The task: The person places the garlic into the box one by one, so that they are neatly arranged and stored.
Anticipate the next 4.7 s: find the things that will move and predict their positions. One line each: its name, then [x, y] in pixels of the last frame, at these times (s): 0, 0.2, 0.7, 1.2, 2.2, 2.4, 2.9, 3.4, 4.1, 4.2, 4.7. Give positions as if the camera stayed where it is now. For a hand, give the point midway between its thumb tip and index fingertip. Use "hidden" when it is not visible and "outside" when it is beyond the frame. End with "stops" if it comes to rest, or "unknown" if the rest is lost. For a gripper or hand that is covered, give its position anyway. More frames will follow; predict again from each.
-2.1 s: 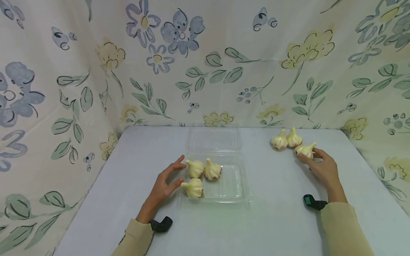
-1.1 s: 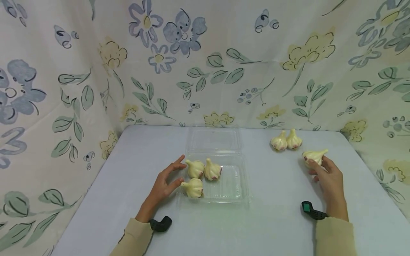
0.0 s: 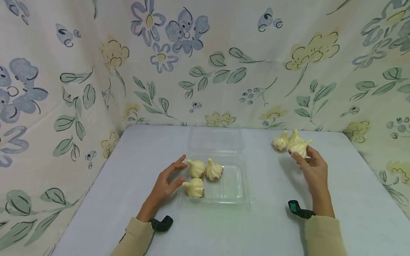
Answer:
white garlic bulb: [299, 149] [292, 148] [275, 148] [260, 150] [239, 158] [236, 160] [226, 168] [218, 178] [215, 186] stops
right hand: [300, 149] [292, 149] [276, 148] [260, 152] [239, 159] [237, 161] [226, 171] [218, 180] [214, 187] stops

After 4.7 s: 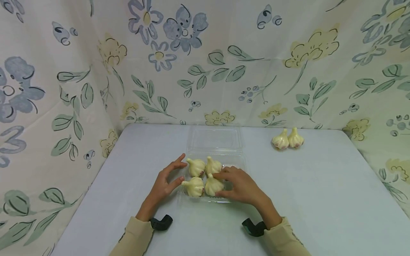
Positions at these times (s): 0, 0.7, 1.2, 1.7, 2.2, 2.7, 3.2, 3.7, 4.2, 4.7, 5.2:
right hand: [213, 187] [213, 187] [214, 186] [217, 181] [230, 166] [252, 156] [267, 156] [278, 154] [284, 148] [284, 142] [281, 139]

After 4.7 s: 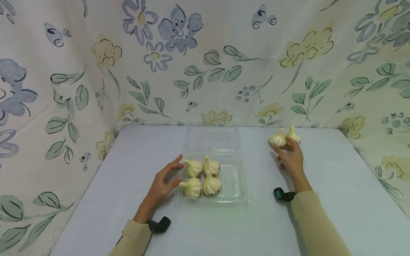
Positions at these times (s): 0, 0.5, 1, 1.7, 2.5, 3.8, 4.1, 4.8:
white garlic bulb: [278, 139] [277, 139] [279, 141] [273, 148] [252, 139] [265, 144] [268, 145] [262, 147]
right hand: [281, 141] [278, 139] [281, 141] [277, 148] [265, 141] [265, 144] [269, 145] [263, 148]

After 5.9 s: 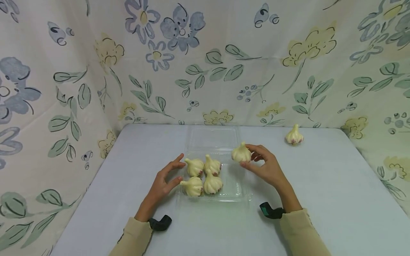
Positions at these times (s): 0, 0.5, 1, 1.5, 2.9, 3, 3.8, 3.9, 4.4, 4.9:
white garlic bulb: [242, 154] [233, 158] [232, 165] stops
right hand: [242, 155] [235, 161] [232, 167] [231, 170] [232, 166] [234, 163] [277, 150] [280, 151] [294, 148] [300, 140]

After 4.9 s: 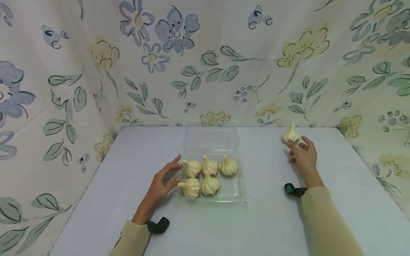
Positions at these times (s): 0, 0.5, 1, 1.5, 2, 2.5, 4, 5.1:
white garlic bulb: [291, 135] [291, 135] [293, 135] [291, 137] [287, 142] [282, 145] [253, 148] [232, 171]
right hand: [296, 140] [292, 134] [294, 135] [290, 138] [286, 144] [282, 147] [254, 151] [234, 174]

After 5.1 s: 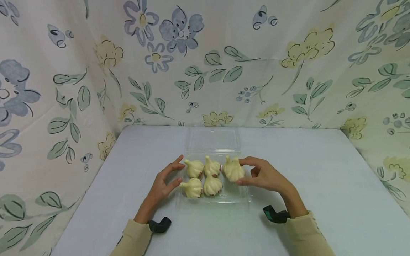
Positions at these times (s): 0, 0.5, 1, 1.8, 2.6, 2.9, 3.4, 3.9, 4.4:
white garlic bulb: [234, 171] [234, 180] [232, 185] [231, 186] stops
right hand: [236, 175] [234, 182] [231, 187] [230, 188] [233, 186] [237, 178] [246, 160] [249, 158] [250, 156]

